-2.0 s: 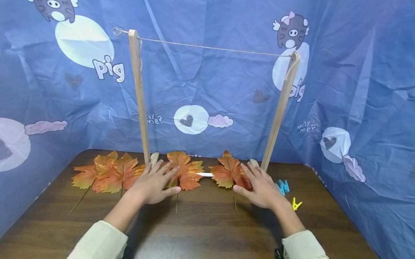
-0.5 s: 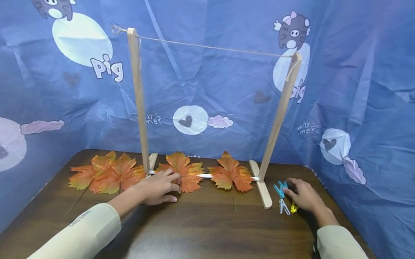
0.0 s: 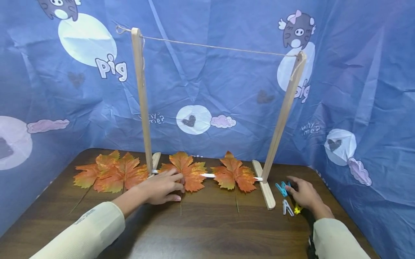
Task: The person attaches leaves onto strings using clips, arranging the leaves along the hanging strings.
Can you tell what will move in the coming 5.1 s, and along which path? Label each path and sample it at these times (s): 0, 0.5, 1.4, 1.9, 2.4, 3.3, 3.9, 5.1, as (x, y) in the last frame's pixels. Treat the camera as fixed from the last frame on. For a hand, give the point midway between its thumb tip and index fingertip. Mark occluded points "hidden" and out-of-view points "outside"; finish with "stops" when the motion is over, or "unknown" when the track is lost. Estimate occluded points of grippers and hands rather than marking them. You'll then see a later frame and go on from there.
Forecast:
orange maple leaf: (185, 171) (186, 170) (194, 173) (199, 168) (200, 157) (220, 125) (234, 116) (250, 121)
blue clothespin: (289, 184) (290, 181) (293, 176) (301, 154) (313, 125) (327, 52) (293, 36) (273, 41)
left hand: (183, 193) (184, 191) (194, 182) (198, 166) (205, 143) (221, 102) (233, 93) (254, 93)
right hand: (280, 179) (280, 183) (285, 173) (292, 151) (304, 120) (321, 47) (288, 33) (271, 33)

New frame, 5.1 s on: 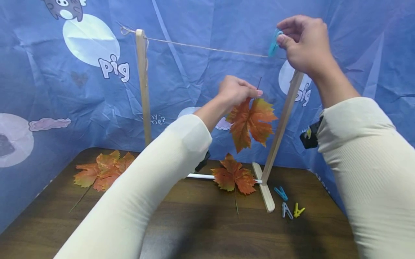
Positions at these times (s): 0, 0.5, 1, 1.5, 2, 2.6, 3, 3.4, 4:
orange maple leaf: (250, 122) (251, 120) (251, 121) (253, 116) (253, 116) (253, 114) (255, 111) stops
blue clothespin: (275, 44) (269, 54) (271, 52) (269, 55) (270, 55) (269, 59) stops
left hand: (255, 95) (257, 94) (256, 95) (259, 89) (259, 89) (261, 85) (261, 84) (253, 88) (228, 117)
right hand: (272, 37) (267, 47) (269, 45) (267, 47) (268, 48) (266, 52) (267, 48) (270, 44) (308, 59)

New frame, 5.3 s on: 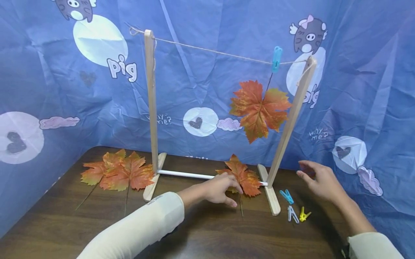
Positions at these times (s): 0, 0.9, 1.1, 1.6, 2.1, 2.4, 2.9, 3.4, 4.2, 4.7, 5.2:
orange maple leaf: (240, 176) (240, 176) (240, 176) (240, 175) (237, 176) (237, 175) (236, 171) (234, 169) (215, 179) (216, 176) (222, 164)
blue clothespin: (287, 196) (287, 196) (287, 196) (286, 194) (285, 193) (285, 189) (290, 179) (293, 167) (283, 152) (270, 132) (263, 105)
left hand: (236, 196) (241, 203) (240, 203) (241, 201) (242, 199) (244, 196) (244, 188) (241, 177) (235, 157) (232, 145) (232, 131)
right hand: (291, 166) (278, 187) (277, 187) (277, 188) (277, 188) (277, 185) (281, 175) (284, 162) (275, 149) (264, 130) (257, 104)

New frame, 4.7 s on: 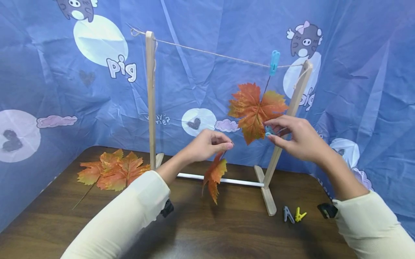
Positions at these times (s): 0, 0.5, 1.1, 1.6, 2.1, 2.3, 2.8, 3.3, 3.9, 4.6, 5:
orange maple leaf: (215, 176) (220, 163) (223, 151) (221, 134) (223, 122) (225, 120) (225, 119) (227, 116) (229, 114) stops
blue clothespin: (268, 132) (260, 106) (256, 68) (256, 48) (255, 51) (254, 52) (251, 57) (247, 60) stops
left hand: (230, 146) (230, 132) (230, 116) (231, 100) (235, 87) (237, 85) (239, 86) (239, 83) (239, 80) (229, 83) (211, 108)
right hand: (261, 131) (255, 106) (251, 65) (253, 44) (252, 46) (252, 49) (249, 51) (246, 54) (244, 56) (246, 53) (263, 58)

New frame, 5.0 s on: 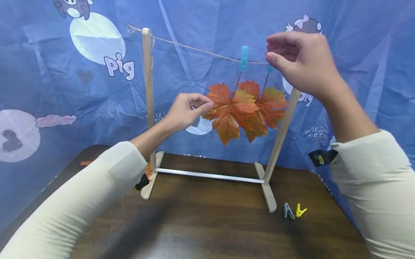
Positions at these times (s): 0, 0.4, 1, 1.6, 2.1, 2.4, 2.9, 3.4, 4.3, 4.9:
orange maple leaf: (127, 170) (127, 170) (127, 170) (127, 170) (130, 168) (130, 165) (133, 164) (138, 161) (137, 156) (135, 173)
yellow clothespin: (300, 212) (300, 212) (300, 212) (300, 212) (298, 211) (298, 211) (299, 212) (299, 208) (271, 182) (252, 165)
left hand: (210, 106) (172, 135) (140, 167) (134, 189) (130, 193) (129, 193) (135, 189) (139, 182) (147, 160) (158, 147)
right hand: (262, 54) (297, 93) (298, 146) (291, 187) (292, 197) (289, 198) (290, 198) (288, 194) (264, 174) (247, 157)

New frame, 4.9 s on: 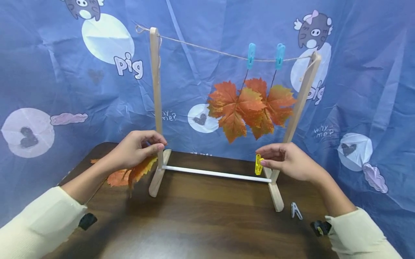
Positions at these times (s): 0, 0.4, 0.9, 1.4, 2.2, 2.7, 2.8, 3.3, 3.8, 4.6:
orange maple leaf: (141, 170) (162, 168) (186, 152) (197, 136) (205, 116) (205, 112) (205, 112) (206, 111) (209, 109) (212, 108)
yellow clothespin: (259, 164) (246, 151) (236, 122) (228, 92) (233, 44) (229, 42) (229, 42) (226, 48) (223, 54) (223, 57)
left hand: (165, 146) (177, 138) (194, 123) (203, 104) (211, 85) (214, 81) (214, 81) (215, 81) (217, 79) (219, 75)
right hand: (254, 157) (243, 145) (236, 118) (228, 90) (234, 39) (232, 36) (232, 35) (228, 41) (225, 47) (224, 48)

